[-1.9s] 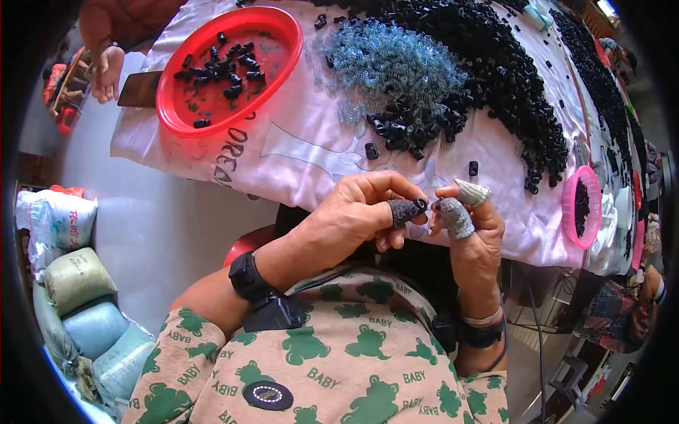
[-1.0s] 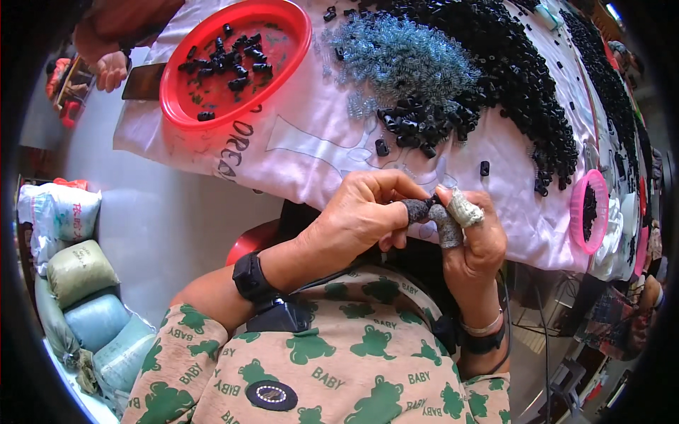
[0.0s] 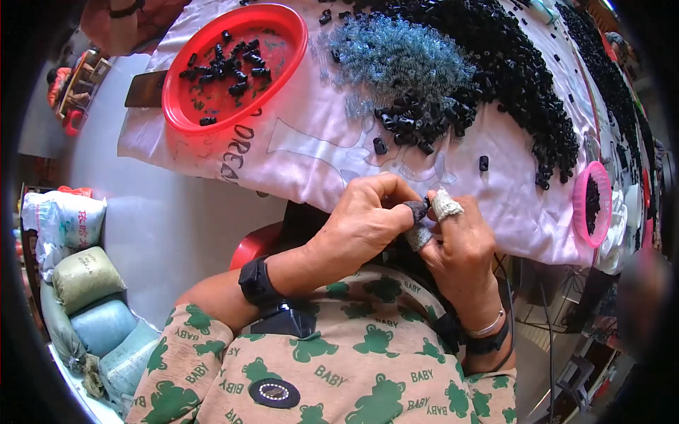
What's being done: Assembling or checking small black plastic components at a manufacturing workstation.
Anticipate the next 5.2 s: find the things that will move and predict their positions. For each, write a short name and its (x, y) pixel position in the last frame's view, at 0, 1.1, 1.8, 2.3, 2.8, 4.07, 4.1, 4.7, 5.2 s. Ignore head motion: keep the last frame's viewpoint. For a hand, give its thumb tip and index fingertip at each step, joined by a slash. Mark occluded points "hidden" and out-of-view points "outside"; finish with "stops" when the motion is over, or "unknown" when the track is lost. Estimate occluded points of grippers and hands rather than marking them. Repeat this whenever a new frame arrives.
black plastic cylindrical housing: (425, 204) (433, 211) (435, 210) (440, 222) (434, 221) (439, 194) (440, 195) (439, 209) (439, 212)
left hand: (412, 210)/(419, 209) (410, 228)/(444, 197) (422, 208)/(430, 199) (419, 213)/(436, 216) (421, 217)/(421, 213) (420, 204)/(425, 205) (420, 203)/(425, 205) (427, 220)/(445, 182) (429, 220)/(443, 194)
right hand: (427, 234)/(434, 196) (436, 229)/(443, 208) (420, 232)/(434, 206) (412, 238)/(436, 203) (419, 234)/(429, 202) (432, 212)/(439, 180) (433, 212)/(439, 181) (428, 222)/(444, 194) (431, 223)/(445, 199)

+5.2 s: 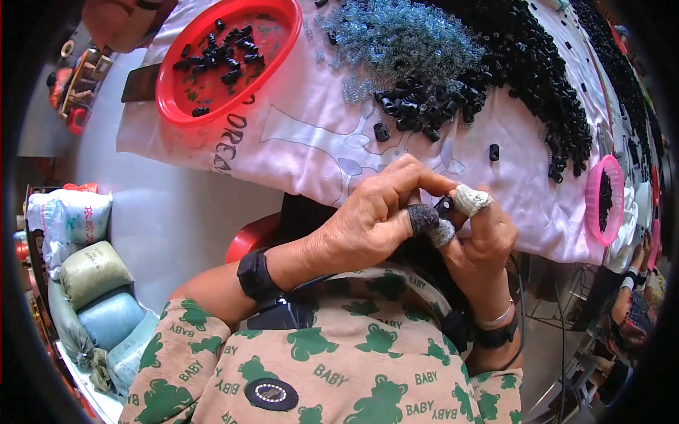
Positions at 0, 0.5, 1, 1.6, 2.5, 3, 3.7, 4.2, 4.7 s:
black plastic cylindrical housing: (493, 152) (493, 152) (494, 150) (492, 159) (445, 191) (439, 187) (430, 183) (422, 178) (424, 175)
left hand: (433, 214)/(449, 185) (418, 213)/(431, 203) (215, 66)/(233, 61) (426, 171)/(433, 177) (431, 183)/(433, 192) (435, 195)/(437, 180) (436, 197)/(438, 170) (426, 192)/(431, 174) (406, 183)/(431, 170)
right hand: (435, 217)/(451, 191) (437, 214)/(443, 187) (479, 177)/(494, 156) (502, 177)/(503, 154) (445, 206)/(465, 167) (460, 199)/(482, 160) (441, 214)/(449, 175) (458, 194)/(461, 167) (525, 158)/(523, 129)

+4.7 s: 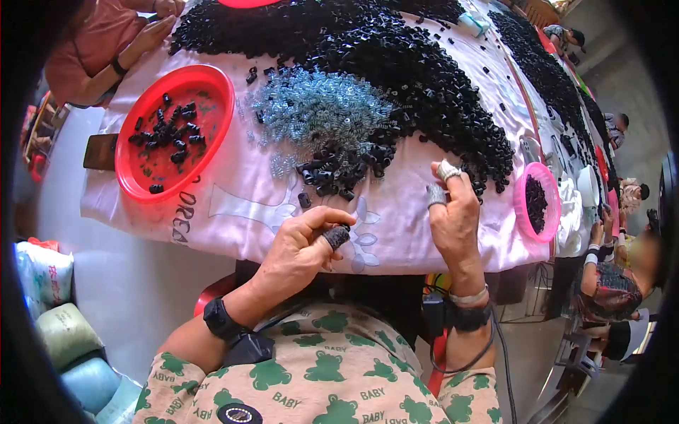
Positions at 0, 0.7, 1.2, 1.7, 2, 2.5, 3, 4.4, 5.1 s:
black plastic cylindrical housing: (345, 228) (343, 229) (344, 230) (347, 231) (346, 231) (342, 230) (344, 230) (357, 238) (361, 244)
handful of black plastic parts: (477, 189) (477, 189) (470, 162) (412, 179) (425, 179) stops
left hand: (332, 237)/(352, 222) (331, 238)/(348, 224) (343, 237)/(350, 225) (340, 239)/(352, 228) (341, 240)/(352, 230) (332, 239)/(349, 224) (327, 242)/(351, 225) (350, 246)/(362, 232) (350, 251)/(359, 239)
right hand: (440, 192)/(435, 167) (480, 196)/(492, 179) (437, 167)/(480, 150) (411, 192)/(413, 163) (432, 225)/(437, 189) (451, 240)/(438, 212) (464, 215)/(452, 182) (384, 250)/(383, 229) (376, 250)/(368, 226)

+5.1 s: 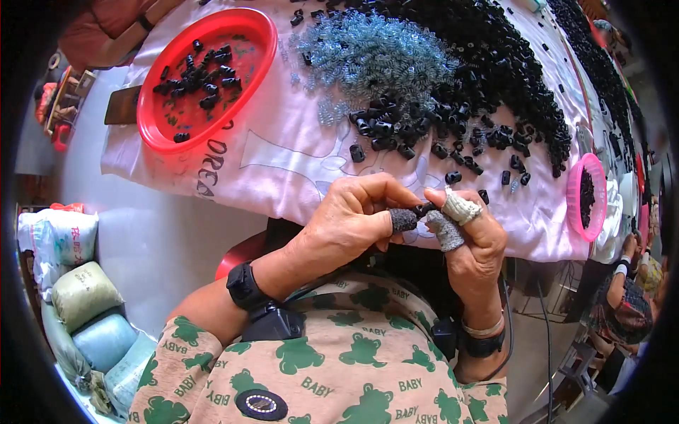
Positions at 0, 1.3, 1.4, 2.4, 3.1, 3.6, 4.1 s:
black plastic cylindrical housing: (418, 212) (396, 193) (397, 193) (398, 197) (400, 198) (418, 213) (418, 215)
small translucent blue plastic insert: hidden hidden hidden hidden hidden (473, 201) (425, 214)
left hand: (405, 219)/(415, 206) (389, 196)/(391, 188) (389, 197)/(391, 189) (392, 199)/(393, 191) (393, 200)/(395, 192) (409, 218)/(417, 211) (394, 220)/(415, 214)
right hand: (433, 221)/(430, 192) (530, 207)/(523, 185) (528, 209)/(520, 188) (537, 210)/(529, 189) (526, 198)/(523, 182) (478, 211)/(480, 194) (443, 234)/(434, 204)

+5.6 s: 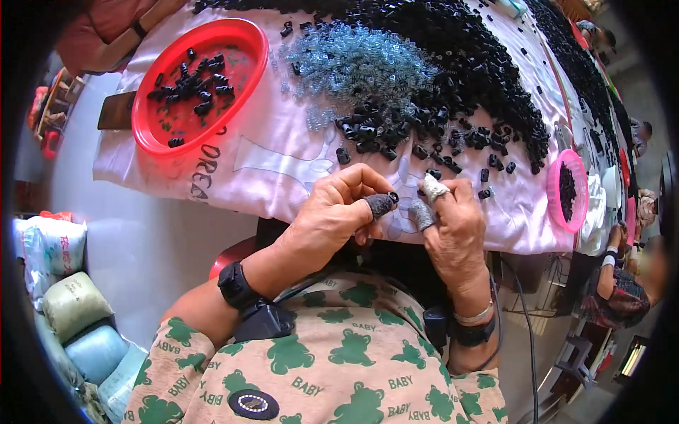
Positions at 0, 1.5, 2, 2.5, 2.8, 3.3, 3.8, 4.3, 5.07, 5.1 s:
black plastic cylindrical housing: (393, 197) (393, 197) (396, 201) (402, 209) (403, 208) (403, 205) (401, 209) (402, 208) (399, 217) (398, 217)
tiny black plastic insert: hidden (414, 190) (420, 199) (412, 204) hidden hidden hidden hidden hidden hidden
left hand: (388, 201)/(391, 198) (389, 201)/(392, 197) (392, 204)/(395, 200) (394, 211)/(401, 208) (390, 213)/(399, 208) (393, 208)/(394, 208) (394, 215)/(400, 211) (390, 215)/(397, 211) (380, 230)/(388, 230) (381, 230)/(388, 231)
right hand: (428, 212)/(427, 187) (428, 211)/(423, 186) (424, 220)/(424, 196) (420, 216)/(418, 195) (420, 220)/(412, 195) (401, 230)/(405, 193) (402, 227)/(405, 194) (405, 227)/(408, 196) (405, 232)/(414, 223) (405, 232)/(414, 223)

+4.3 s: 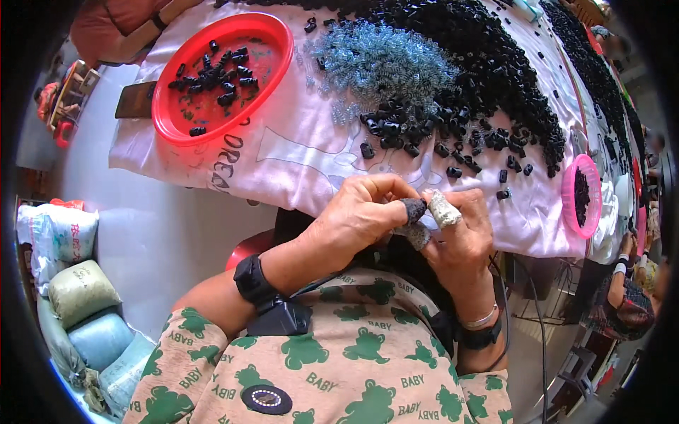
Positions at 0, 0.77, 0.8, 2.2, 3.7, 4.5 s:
black plastic cylindrical housing: (423, 205) (419, 214) (419, 214) (435, 217) (430, 212) hidden
left hand: (412, 211)/(418, 207) (401, 226)/(408, 227) (401, 226)/(408, 228) (406, 194)/(417, 212) (416, 221)/(425, 221) (371, 162)/(382, 166)
right hand: (425, 224)/(430, 192) (425, 229)/(434, 220) (425, 229)/(434, 220) (419, 222)/(440, 213) (422, 225)/(435, 197) (429, 220)/(433, 211)

